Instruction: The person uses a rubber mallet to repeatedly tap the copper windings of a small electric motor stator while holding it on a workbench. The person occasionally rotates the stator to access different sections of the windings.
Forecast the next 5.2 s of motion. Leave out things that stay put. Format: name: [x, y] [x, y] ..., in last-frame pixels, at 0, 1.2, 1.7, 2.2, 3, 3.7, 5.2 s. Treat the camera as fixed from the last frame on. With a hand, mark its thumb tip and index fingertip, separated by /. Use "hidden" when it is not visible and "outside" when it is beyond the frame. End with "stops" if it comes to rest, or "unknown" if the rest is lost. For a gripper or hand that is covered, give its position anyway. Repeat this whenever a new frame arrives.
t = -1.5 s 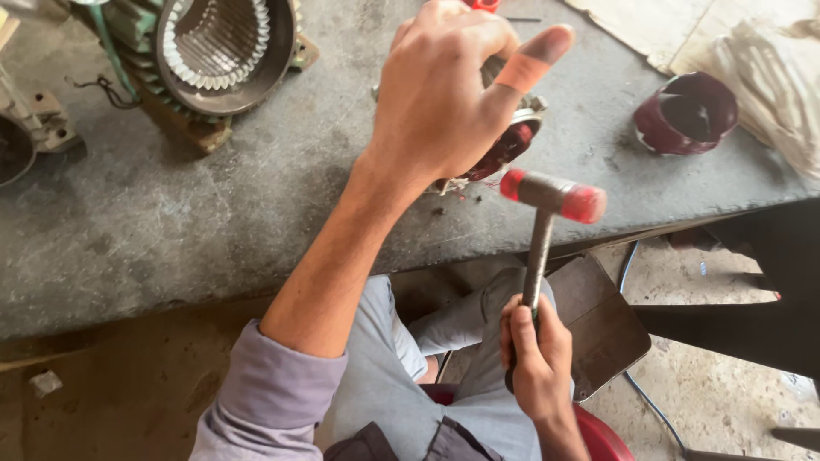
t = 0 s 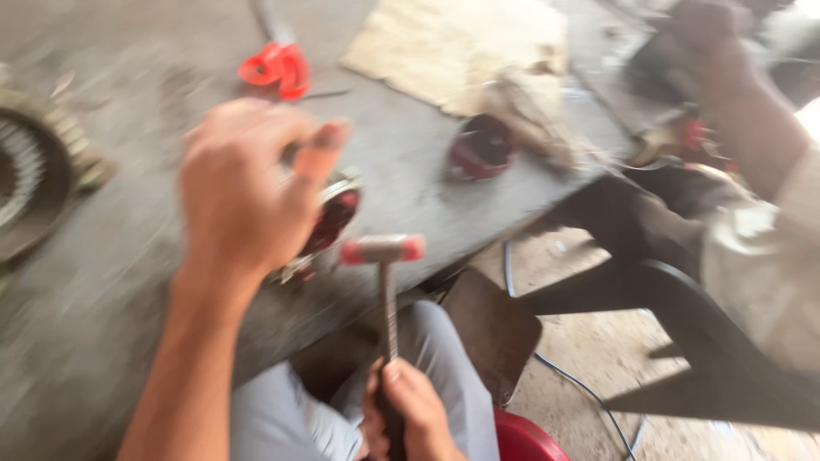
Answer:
mallet with red tips: [386, 284] [431, 299] [390, 323] [441, 307] [457, 308] [445, 323] [355, 351]
small motor stator with copper windings: [301, 211] [240, 219] [216, 266] [218, 259] [254, 202] [294, 205] hidden
left hand: [340, 129]/[317, 144] [367, 152]/[298, 200] [249, 276]/[232, 259] [283, 258]/[275, 246] [393, 130]/[337, 165] [369, 152]/[320, 190] unknown
right hand: [392, 370]/[376, 389] [447, 377]/[422, 397] [411, 412]/[382, 424] [451, 389]/[427, 400] [469, 391]/[437, 400] [454, 410]/[426, 416] [360, 455]/[375, 443]

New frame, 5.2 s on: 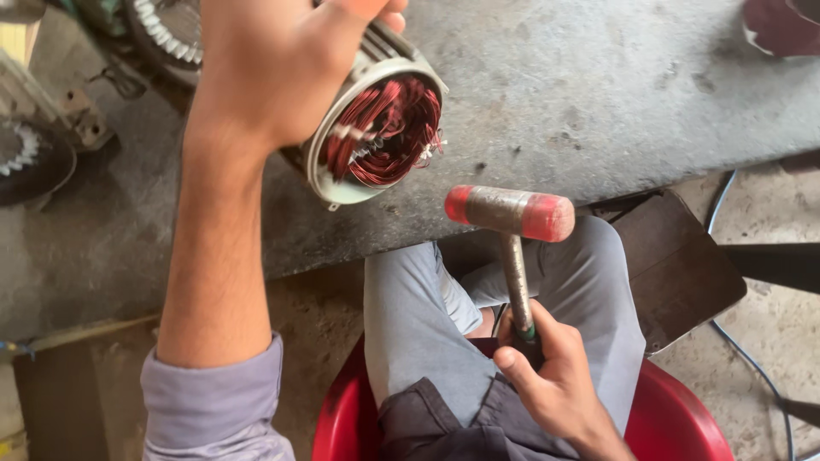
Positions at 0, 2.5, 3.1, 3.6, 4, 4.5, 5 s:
mallet with red tips: [512, 251] hidden [571, 215] [551, 210] [553, 208] [558, 204] [569, 202]
small motor stator with copper windings: hidden [445, 96] [403, 97] [417, 94] [421, 94] [430, 96] [419, 98]

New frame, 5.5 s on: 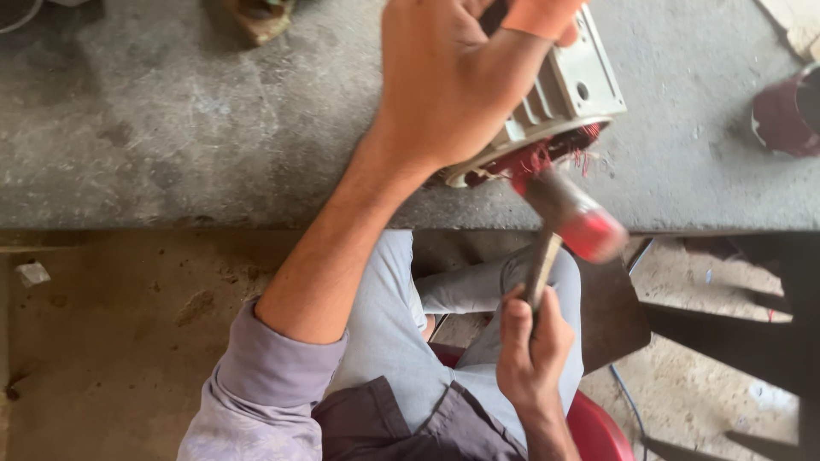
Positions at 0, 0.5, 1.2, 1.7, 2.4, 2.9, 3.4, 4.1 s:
mallet with red tips: [550, 246] [549, 240] [579, 262] [596, 249] [540, 247] [502, 259] [539, 264] [508, 230]
small motor stator with copper windings: [525, 92] [531, 91] [529, 93] [527, 95] [529, 96] [438, 110] [433, 105] [427, 91]
left hand: outside/[556, 29] outside/[559, 27] outside/[560, 30] outside/[566, 31] outside/[523, 43] [294, 77]/[342, 128] [318, 38]/[368, 105] [349, 3]/[399, 60]
right hand: [520, 298]/[508, 305] [513, 290]/[502, 297] [529, 291]/[517, 298] [539, 289]/[524, 290] [517, 316]/[498, 326] [488, 326]/[474, 336] [500, 303]/[498, 310] [492, 294]/[497, 301]

